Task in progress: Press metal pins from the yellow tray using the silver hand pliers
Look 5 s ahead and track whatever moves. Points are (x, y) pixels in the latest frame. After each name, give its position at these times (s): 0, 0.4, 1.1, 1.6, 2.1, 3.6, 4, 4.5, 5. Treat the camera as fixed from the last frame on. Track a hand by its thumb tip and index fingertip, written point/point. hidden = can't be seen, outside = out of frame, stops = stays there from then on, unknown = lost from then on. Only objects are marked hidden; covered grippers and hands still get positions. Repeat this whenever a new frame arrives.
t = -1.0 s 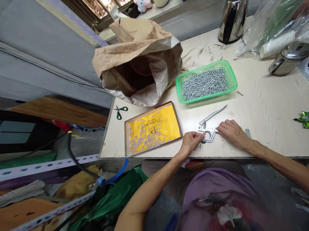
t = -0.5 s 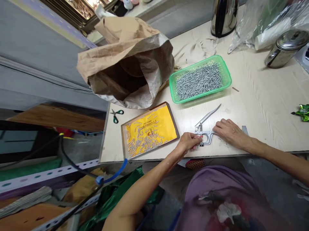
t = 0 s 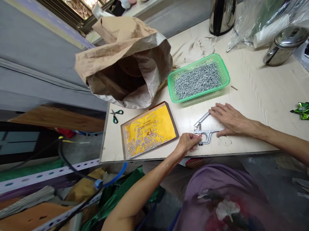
silver hand pliers: (206, 129) (206, 129) (215, 125) (210, 126) (207, 129) (203, 126) (201, 131) (199, 132) (200, 134)
left hand: (202, 138)/(200, 141) (201, 137)/(198, 142) (215, 128)/(214, 122) (211, 126)/(209, 116) (197, 143)/(196, 144) (160, 88)/(165, 85) (150, 119)/(153, 121) (156, 122)/(159, 123) (196, 142)/(194, 146)
right hand: (214, 133)/(207, 111) (215, 130)/(212, 118) (218, 124)/(218, 122) (219, 124)/(216, 123) (221, 126)/(219, 128) (221, 126)/(218, 127) (214, 130)/(211, 129) (211, 130)/(207, 128) (213, 133)/(208, 134)

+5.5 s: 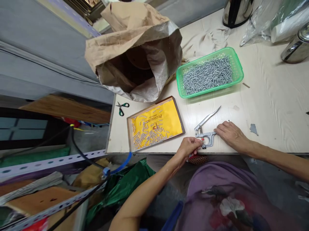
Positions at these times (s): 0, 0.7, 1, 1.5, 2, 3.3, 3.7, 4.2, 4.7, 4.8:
silver hand pliers: (207, 132) (208, 131) (209, 132) (211, 134) (210, 135) (212, 121) (208, 124) (207, 122) (209, 126) (209, 125)
left hand: (207, 140)/(202, 144) (209, 142)/(202, 146) (208, 145)/(203, 147) (206, 147)/(204, 149) (205, 147)/(203, 151) (219, 137)/(222, 127) (213, 156)/(215, 152) (159, 123)/(162, 120) (189, 134)/(189, 126) (217, 151)/(215, 135)
right hand: (219, 131)/(216, 133) (216, 116)/(211, 115) (214, 110)/(214, 115) (217, 136)/(213, 118) (221, 137)/(217, 122) (224, 130)/(220, 118) (209, 132)/(205, 133) (203, 131)/(199, 136) (224, 115)/(217, 113) (224, 114)/(219, 114)

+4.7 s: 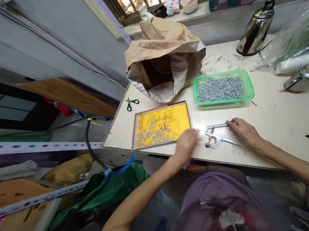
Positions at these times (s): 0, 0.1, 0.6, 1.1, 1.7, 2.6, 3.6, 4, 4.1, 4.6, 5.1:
silver hand pliers: (217, 135) (217, 134) (216, 134) (216, 134) (218, 133) (219, 137) (217, 138) (222, 136) (225, 137) (221, 139) (217, 139)
left hand: (199, 139)/(199, 131) (224, 160)/(223, 144) (243, 169)/(236, 144) (176, 135)/(178, 134) (175, 132)/(176, 136) (214, 144)/(208, 146) (215, 146)/(210, 148) (222, 144)/(220, 134) (226, 143)/(227, 129) (227, 140)/(225, 139) (233, 156)/(234, 145)
right hand: (232, 126)/(225, 124) (233, 126)/(227, 125) (223, 125)/(221, 128) (203, 128)/(203, 129) (227, 141)/(225, 141) (231, 141)/(229, 146) (225, 141)/(223, 124) (225, 140)/(225, 130) (227, 141)/(225, 130) (230, 138)/(230, 139) (231, 133)/(231, 129)

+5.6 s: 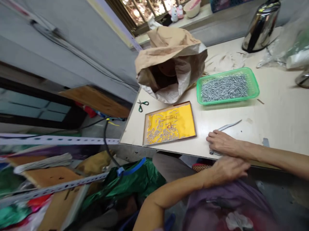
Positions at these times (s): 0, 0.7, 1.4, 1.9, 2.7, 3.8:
left hand: (244, 177)/(244, 167) (175, 121)/(177, 123) (215, 146)/(210, 149) (216, 148)/(210, 150) (218, 147)/(211, 149) (222, 146)/(222, 138)
right hand: (211, 146)/(214, 148) (227, 123)/(227, 129) (229, 145)/(228, 149) (228, 146)/(227, 148) (225, 146)/(223, 127) (228, 143)/(223, 130)

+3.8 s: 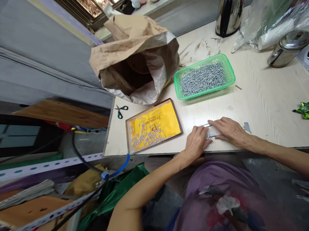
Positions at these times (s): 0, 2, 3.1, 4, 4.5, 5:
left hand: (209, 138)/(208, 130) (220, 148)/(224, 147) (159, 124)/(162, 127) (203, 141)/(201, 144) stops

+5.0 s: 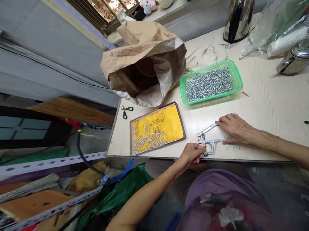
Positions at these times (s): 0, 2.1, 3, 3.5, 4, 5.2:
silver hand pliers: (210, 138) (210, 133) (209, 138) (211, 138) (211, 139) (220, 136)
right hand: (221, 139)/(216, 125) (198, 141)/(201, 147) (222, 139)/(220, 142) (226, 142)/(223, 146) (222, 143)/(221, 144) (224, 142)/(221, 129)

